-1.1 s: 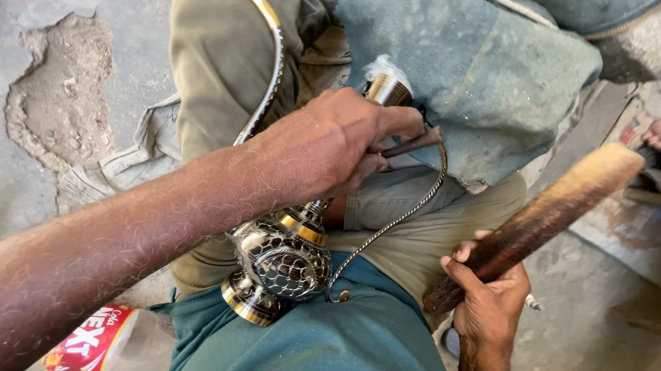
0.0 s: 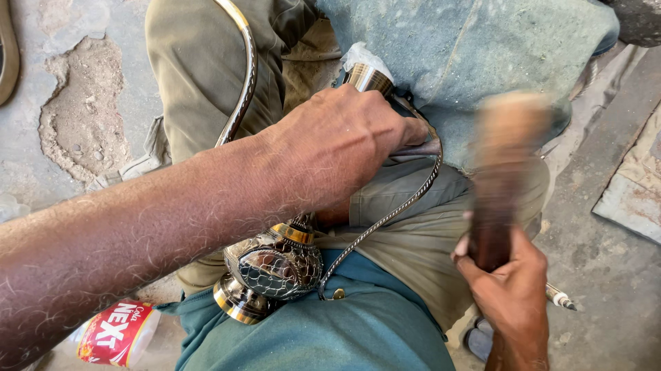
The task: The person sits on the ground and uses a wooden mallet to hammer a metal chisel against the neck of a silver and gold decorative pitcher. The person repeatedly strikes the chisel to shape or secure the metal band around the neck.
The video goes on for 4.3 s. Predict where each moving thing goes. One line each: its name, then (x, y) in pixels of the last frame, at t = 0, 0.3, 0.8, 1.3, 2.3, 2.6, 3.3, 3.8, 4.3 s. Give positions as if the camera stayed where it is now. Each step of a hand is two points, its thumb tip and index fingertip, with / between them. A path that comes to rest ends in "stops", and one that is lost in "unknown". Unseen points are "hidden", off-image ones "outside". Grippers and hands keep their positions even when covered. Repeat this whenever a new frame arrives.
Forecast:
wooden mallet stick: (503, 180) (481, 183) (513, 180) (549, 165) (523, 155) (482, 167) (473, 180) (523, 211) (558, 197)
metal chisel: (413, 151) (414, 150) (411, 145) (400, 138) (381, 143) (380, 148) (375, 156) (399, 130) (413, 133)
left hand: (384, 144)/(428, 129) (372, 150)/(423, 134) (372, 144)/(419, 125) (366, 136)/(415, 116) (351, 168)/(396, 120) (351, 174)/(390, 130) (354, 172)/(387, 139) (369, 149)/(398, 117) (382, 135)/(420, 118)
right hand: (457, 250)/(473, 220) (455, 246)/(471, 214) (456, 245)/(472, 212) (468, 234)/(476, 203) (480, 227)/(495, 199) (475, 222)/(491, 194) (483, 238)/(492, 209) (450, 251)/(478, 224) (461, 242)/(493, 213)

